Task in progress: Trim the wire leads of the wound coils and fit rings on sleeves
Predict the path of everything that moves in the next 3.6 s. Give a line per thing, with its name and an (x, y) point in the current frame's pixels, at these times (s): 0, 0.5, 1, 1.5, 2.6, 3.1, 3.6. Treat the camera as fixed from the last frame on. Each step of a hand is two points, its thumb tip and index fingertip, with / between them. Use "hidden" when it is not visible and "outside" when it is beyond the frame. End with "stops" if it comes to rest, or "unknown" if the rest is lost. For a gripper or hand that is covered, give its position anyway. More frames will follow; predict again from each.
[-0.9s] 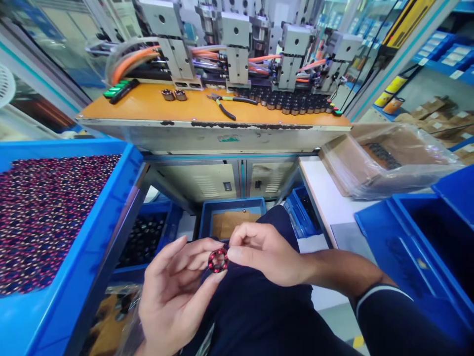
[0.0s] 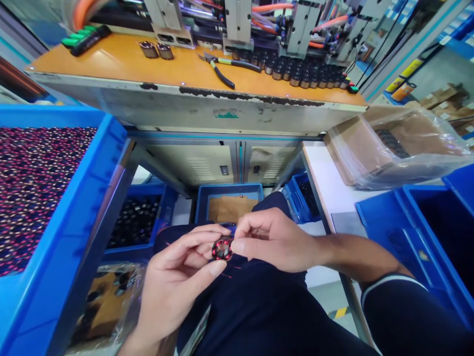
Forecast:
red-wound stator coil: (221, 250) (233, 259) (229, 260) (228, 262) (229, 283) (235, 261) (231, 247)
left hand: (224, 258)/(221, 240) (231, 268)/(231, 243) (228, 268)/(228, 246) (226, 278)/(226, 243) (229, 314)/(238, 274) (243, 280)/(235, 246) (233, 279)/(225, 264)
right hand: (229, 256)/(247, 252) (221, 244)/(232, 244) (234, 259)/(242, 251) (244, 260)/(245, 263) (245, 291)/(246, 275) (248, 263)/(246, 262) (250, 244)/(248, 249)

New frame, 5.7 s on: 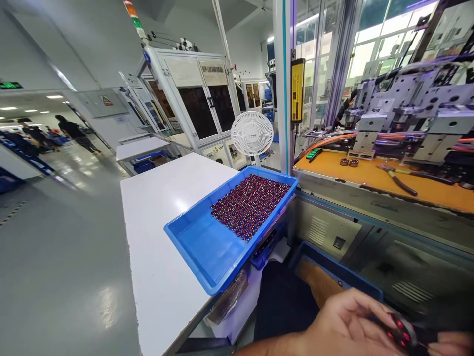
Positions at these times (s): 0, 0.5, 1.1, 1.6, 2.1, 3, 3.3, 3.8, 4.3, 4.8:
red-wound stator coil: (402, 331) (410, 349) (393, 328) (390, 312) (405, 316) (385, 303) (378, 312) (378, 310) (385, 321) (389, 325)
left hand: outside/(387, 329) outside/(405, 348) (406, 353)/(379, 332) (388, 328)/(381, 308) unknown

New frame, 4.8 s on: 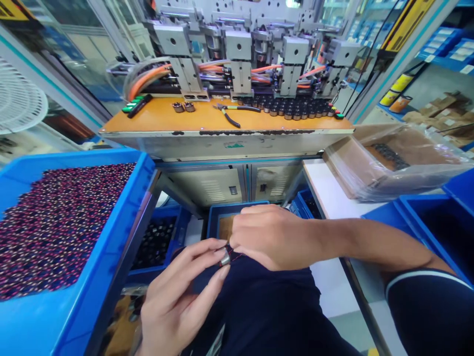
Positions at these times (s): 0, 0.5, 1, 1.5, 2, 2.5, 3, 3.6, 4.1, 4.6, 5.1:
red-wound stator coil: (224, 257) (169, 251) (144, 263) (182, 255) (188, 258) (189, 255) (193, 263) (195, 262) (195, 262) (196, 260) (196, 257)
green-handled wire cutters: (229, 112) (229, 112) (237, 128) (242, 265) (235, 268) (235, 267) (245, 259) (237, 272) (237, 272) (238, 270) (238, 266)
left hand: (220, 270)/(225, 257) (168, 262)/(167, 256) (147, 275)/(135, 270) (185, 268)/(180, 257) (188, 271)/(183, 261) (190, 269)/(186, 259) (193, 274)/(177, 280) (196, 282)/(166, 281) (194, 281)/(165, 283) (196, 279)/(166, 278) (197, 278)/(168, 275)
right hand: (233, 249)/(239, 255) (221, 118)/(226, 102) (244, 146)/(241, 128) (262, 293)/(224, 257) (257, 296)/(214, 259) (257, 290)/(214, 262) (265, 287)/(224, 259) (265, 302)/(217, 262) (264, 300)/(215, 272) (264, 297)/(217, 276) (264, 294)/(220, 276)

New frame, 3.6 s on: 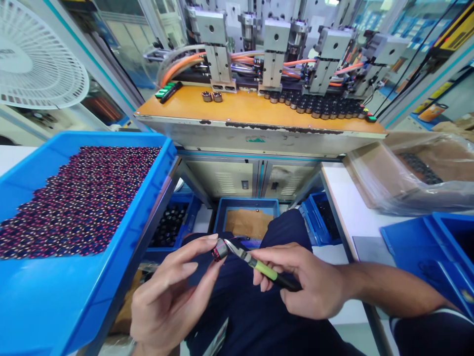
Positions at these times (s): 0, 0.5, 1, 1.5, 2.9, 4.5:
red-wound stator coil: (219, 249) (218, 250) (219, 247) (221, 245) (179, 237) hidden
green-handled wire cutters: (259, 266) (259, 266) (259, 264) (259, 261) (252, 105) (253, 107)
left hand: (216, 268)/(197, 263) (214, 267)/(195, 265) (216, 266)/(197, 261) (217, 265)/(200, 258) (172, 243)/(174, 227) unknown
right hand: (284, 300)/(243, 252) (282, 298)/(239, 262) (282, 295)/(239, 267) (283, 293)/(243, 267) (255, 111)/(257, 106) (254, 110)/(258, 110)

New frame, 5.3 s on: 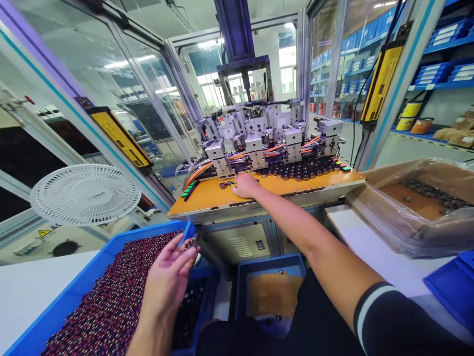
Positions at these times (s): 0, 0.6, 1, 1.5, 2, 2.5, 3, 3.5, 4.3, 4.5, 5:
copper-wound stator coil: (190, 244) (233, 330) (235, 340) (238, 345) (247, 351) outside outside outside outside outside outside
left hand: (196, 246)/(184, 235) (237, 349)/(211, 318) (242, 346)/(211, 313) outside/(207, 324) outside/(236, 337) outside/(246, 342) outside/(264, 353) outside/(256, 352) outside/(260, 353) outside outside
right hand: (232, 189)/(237, 185) (250, 346)/(249, 341) outside (246, 350)/(261, 342) (253, 352)/(267, 346) (258, 354)/(270, 346) outside/(256, 349) outside/(265, 354) outside outside outside

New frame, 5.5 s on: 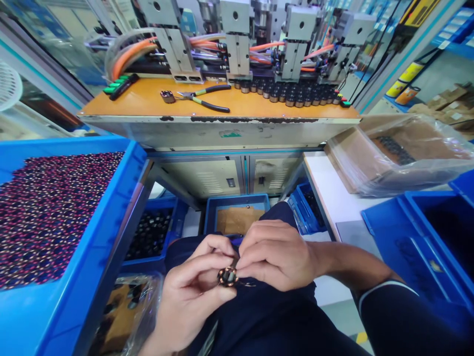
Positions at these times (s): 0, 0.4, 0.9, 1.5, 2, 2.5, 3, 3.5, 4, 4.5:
copper-wound stator coil: (227, 276) (229, 259) (221, 292) (192, 281) (201, 295) (186, 291) (200, 269) (213, 263) (207, 257) (208, 254)
left hand: (237, 289)/(230, 259) (229, 267)/(229, 253) (176, 346)/(208, 281) (193, 329)/(184, 302) (196, 308)/(223, 285) (139, 328)/(174, 282) (182, 294)/(179, 284) (209, 272)/(216, 258) (213, 265)/(187, 261) (214, 265)/(195, 261)
right hand: (238, 273)/(239, 273) (241, 264)/(241, 263) (236, 284)/(235, 293) (207, 282)/(213, 280) (209, 304)/(214, 302) (205, 292)/(206, 290) (220, 266)/(220, 270) (226, 266)/(227, 271) (221, 251)/(225, 260) (206, 282)/(217, 258)

